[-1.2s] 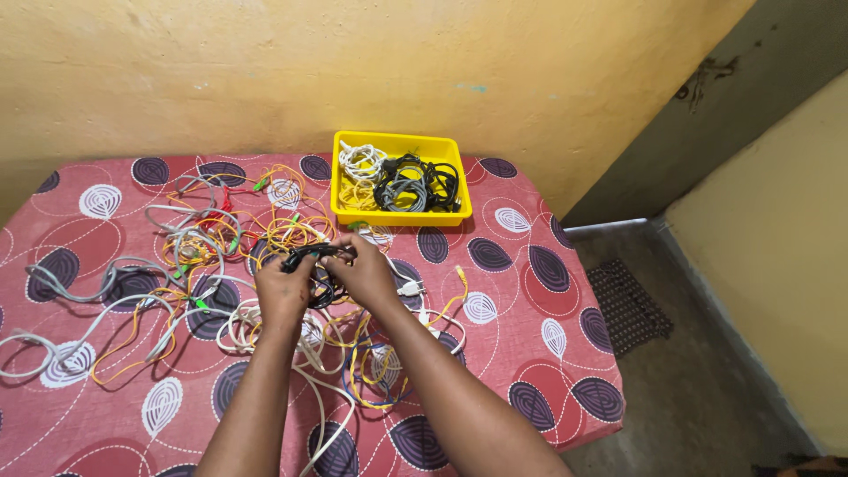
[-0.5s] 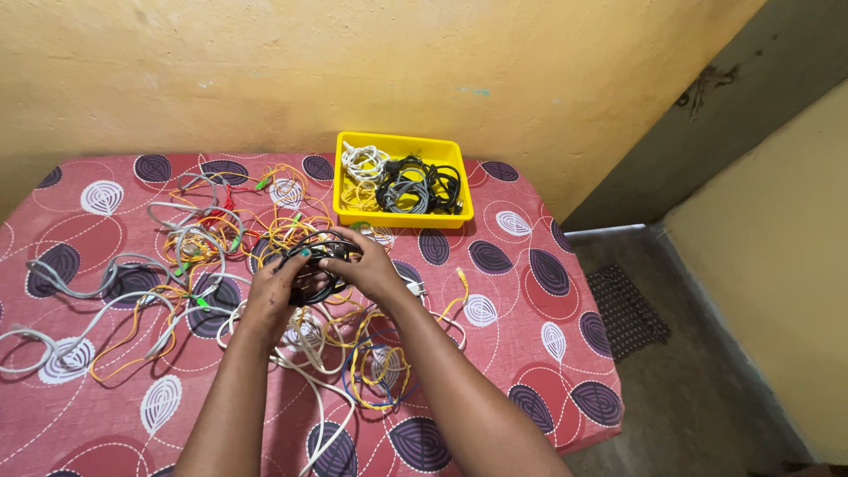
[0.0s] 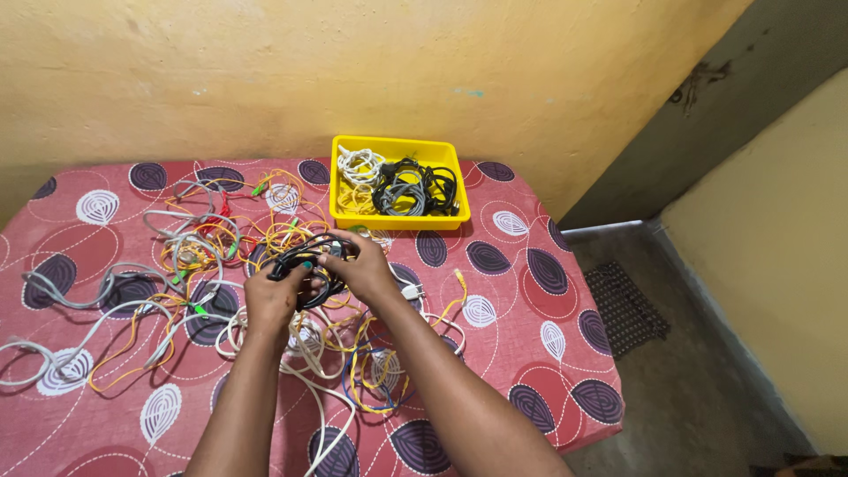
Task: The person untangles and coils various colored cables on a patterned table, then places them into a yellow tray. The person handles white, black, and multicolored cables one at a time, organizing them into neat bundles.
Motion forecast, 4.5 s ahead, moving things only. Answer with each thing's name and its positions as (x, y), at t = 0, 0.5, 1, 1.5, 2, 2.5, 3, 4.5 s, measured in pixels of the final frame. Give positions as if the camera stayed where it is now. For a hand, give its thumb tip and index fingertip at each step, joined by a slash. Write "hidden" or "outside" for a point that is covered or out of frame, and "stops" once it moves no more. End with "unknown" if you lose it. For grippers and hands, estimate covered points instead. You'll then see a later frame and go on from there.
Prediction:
coiled black power cable: (311, 269) (313, 268) (309, 270) (318, 249) (341, 222) (348, 183) (351, 148) (352, 150)
left hand: (307, 265)/(309, 260) (308, 263)/(307, 265) (302, 266)/(301, 265) (296, 252)/(297, 245) (312, 232)/(318, 227) (331, 216)/(320, 203) (341, 186)/(332, 174) (352, 204)/(346, 183)
right hand: (321, 260)/(327, 234) (321, 266)/(317, 256) (320, 268)/(330, 242) (332, 249)/(355, 224) (346, 240)/(365, 209) (361, 205)/(372, 188) (364, 182)/(370, 162) (364, 192)/(355, 175)

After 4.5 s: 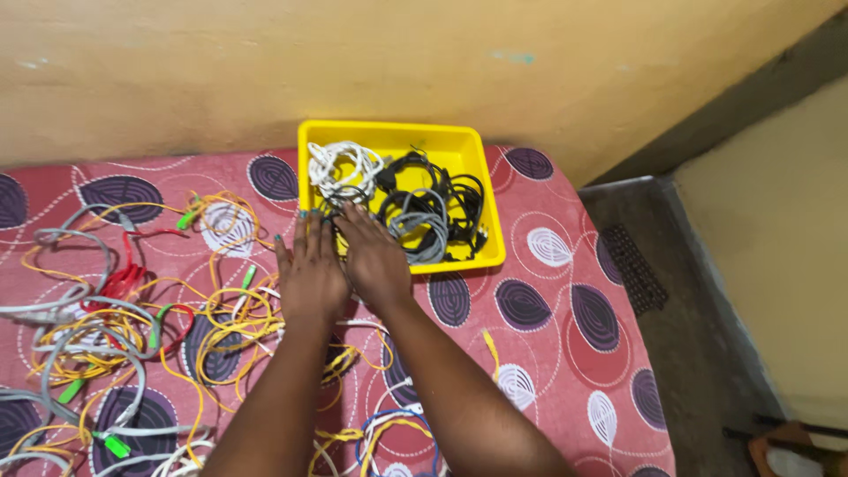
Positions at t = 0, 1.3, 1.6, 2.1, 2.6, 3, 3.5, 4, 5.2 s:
coiled black power cable: (342, 223) (349, 241) stops
thin yellow cable: (331, 358) (331, 358) (331, 358) (331, 358) (331, 358) (313, 373) (304, 329) (310, 299) (259, 401)
left hand: (337, 255)/(326, 219) (324, 428)/(302, 403) outside/(303, 459) (292, 473)/(272, 451) outside/(278, 475) outside outside (244, 427)/(275, 449) outside/(261, 468)
right hand: (355, 241)/(340, 215) (346, 424)/(338, 395) (348, 464)/(333, 427) (331, 471)/(321, 433) (348, 467)/(329, 442) (371, 450)/(368, 418) (317, 376)/(315, 391) (333, 365)/(311, 361) outside

